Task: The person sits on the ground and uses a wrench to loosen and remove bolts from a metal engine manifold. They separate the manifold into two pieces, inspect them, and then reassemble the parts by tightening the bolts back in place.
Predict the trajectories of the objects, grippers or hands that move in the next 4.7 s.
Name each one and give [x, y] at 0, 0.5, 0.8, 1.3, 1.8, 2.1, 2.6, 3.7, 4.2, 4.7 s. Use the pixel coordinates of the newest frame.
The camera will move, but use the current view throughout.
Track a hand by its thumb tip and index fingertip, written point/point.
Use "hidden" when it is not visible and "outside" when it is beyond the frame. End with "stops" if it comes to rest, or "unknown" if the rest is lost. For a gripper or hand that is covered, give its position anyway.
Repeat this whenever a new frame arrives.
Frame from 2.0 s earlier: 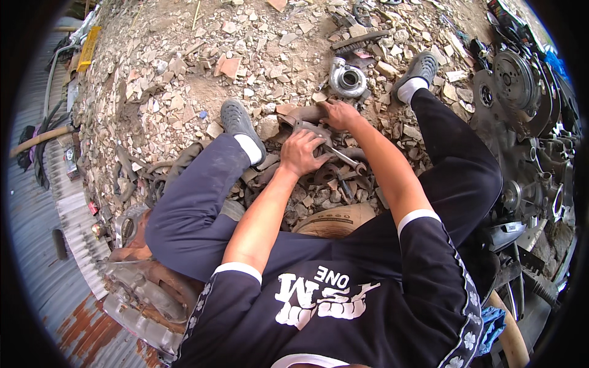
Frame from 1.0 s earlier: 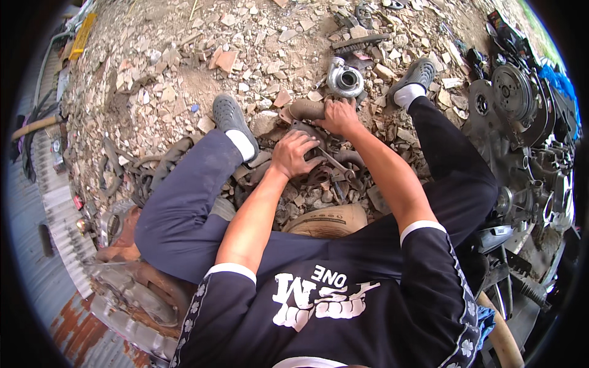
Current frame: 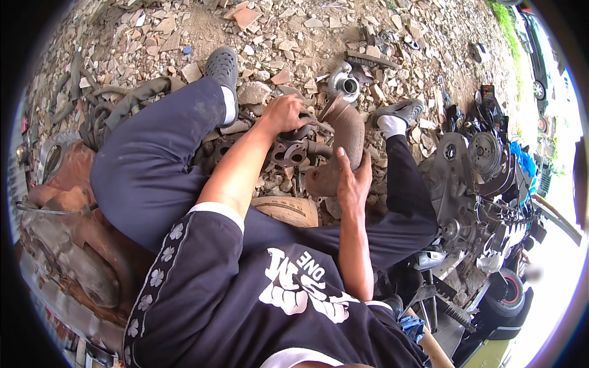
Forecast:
rusty curved exhaust pipe with flanges: [348, 143] [362, 147] [358, 151] [366, 159] [349, 142] [373, 152] [356, 149] [363, 147] stops
steel combination wrench: [318, 123] [316, 121] [314, 123] [314, 127] [311, 120] [311, 125] [311, 125] [305, 94] stops
left hand: [306, 123]/[304, 111] [308, 122]/[301, 112] [312, 126]/[306, 110] [307, 126]/[300, 115] [304, 122]/[299, 109] [303, 123]/[299, 111] [305, 125]/[300, 111] [297, 105]/[300, 100] [290, 99]/[291, 101] [288, 95]/[290, 97]
right hand: [340, 151]/[354, 150] [355, 152]/[363, 147] [352, 153]/[365, 156] [356, 157]/[369, 159] [336, 147]/[365, 142] [357, 152]/[381, 148] [343, 151]/[370, 144] [355, 147]/[371, 146] [317, 102]/[316, 93] [315, 101]/[314, 98]

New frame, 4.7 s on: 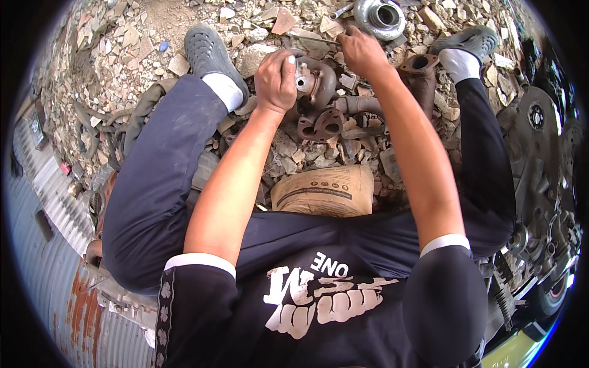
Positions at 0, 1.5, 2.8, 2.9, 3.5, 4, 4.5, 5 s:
steel combination wrench: [318, 39] [415, 198] [379, 213] [378, 213] [390, 203] [372, 191] [342, 133] [319, 108]
rusty exhaust manifold with turbo housing: [320, 109] [322, 150] [331, 163] [330, 162] [326, 141] [323, 124] [323, 116] [319, 116]
left hand: [291, 55]/[299, 53] [313, 184]/[313, 153] [313, 201]/[315, 181] [313, 200]/[314, 180] [308, 149]/[300, 120] [309, 107]/[299, 90] [309, 72]/[303, 56] [311, 64]/[306, 50]
right hand: [344, 42]/[344, 37] [398, 191]/[397, 172] [389, 203]/[389, 188] [389, 202]/[389, 188] [396, 189]/[397, 175] [390, 182]/[384, 167] [372, 111]/[361, 102] [348, 88]/[335, 84]

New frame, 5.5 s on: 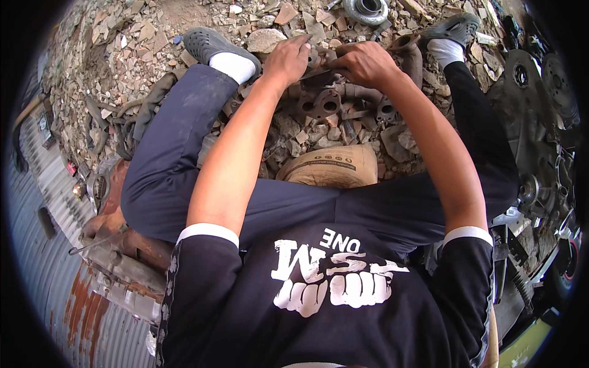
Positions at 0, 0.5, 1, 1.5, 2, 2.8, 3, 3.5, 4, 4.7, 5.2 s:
steel combination wrench: [319, 75] [330, 65] [330, 66] [326, 71] [330, 65] [334, 67] [344, 64] [343, 62] [342, 64] stops
left hand: [307, 45]/[305, 35] [306, 62]/[310, 39] [298, 60]/[302, 45] [296, 57]/[301, 43] [299, 55]/[303, 39] [312, 38]/[316, 29] [341, 50]/[339, 40] [339, 69]/[340, 53] [327, 75]/[337, 56] [284, 47]/[284, 41] [285, 49]/[286, 51]
right hand: [342, 68]/[330, 65] [337, 67]/[340, 50] [355, 57]/[363, 54] [348, 62]/[356, 58] [346, 49]/[359, 53] [355, 54]/[367, 60] [358, 53]/[370, 59] [360, 43]/[365, 49] [369, 46]/[368, 48] stops

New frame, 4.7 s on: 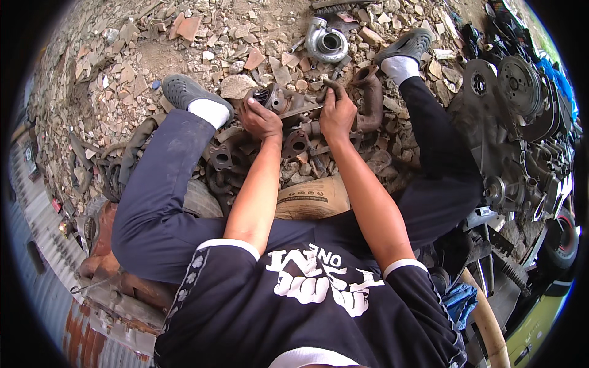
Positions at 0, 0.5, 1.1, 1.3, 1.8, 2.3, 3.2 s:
rusty curved exhaust pipe with flanges: [373, 99] [373, 99] [375, 97] [385, 94] [366, 42] [289, 52] [348, 39]
left hand: [254, 96]/[253, 88] [254, 96]/[255, 97] [256, 99]/[256, 97] [257, 98]/[256, 96] [261, 96]/[260, 95] [273, 87]/[272, 82] [270, 78]/[273, 77]
right hand: [331, 89]/[330, 84] [329, 90]/[328, 86] [365, 97]/[384, 93] [375, 92]/[399, 85] [355, 33]/[407, 8] [304, 70]/[299, 23] [338, 51]/[372, 9]

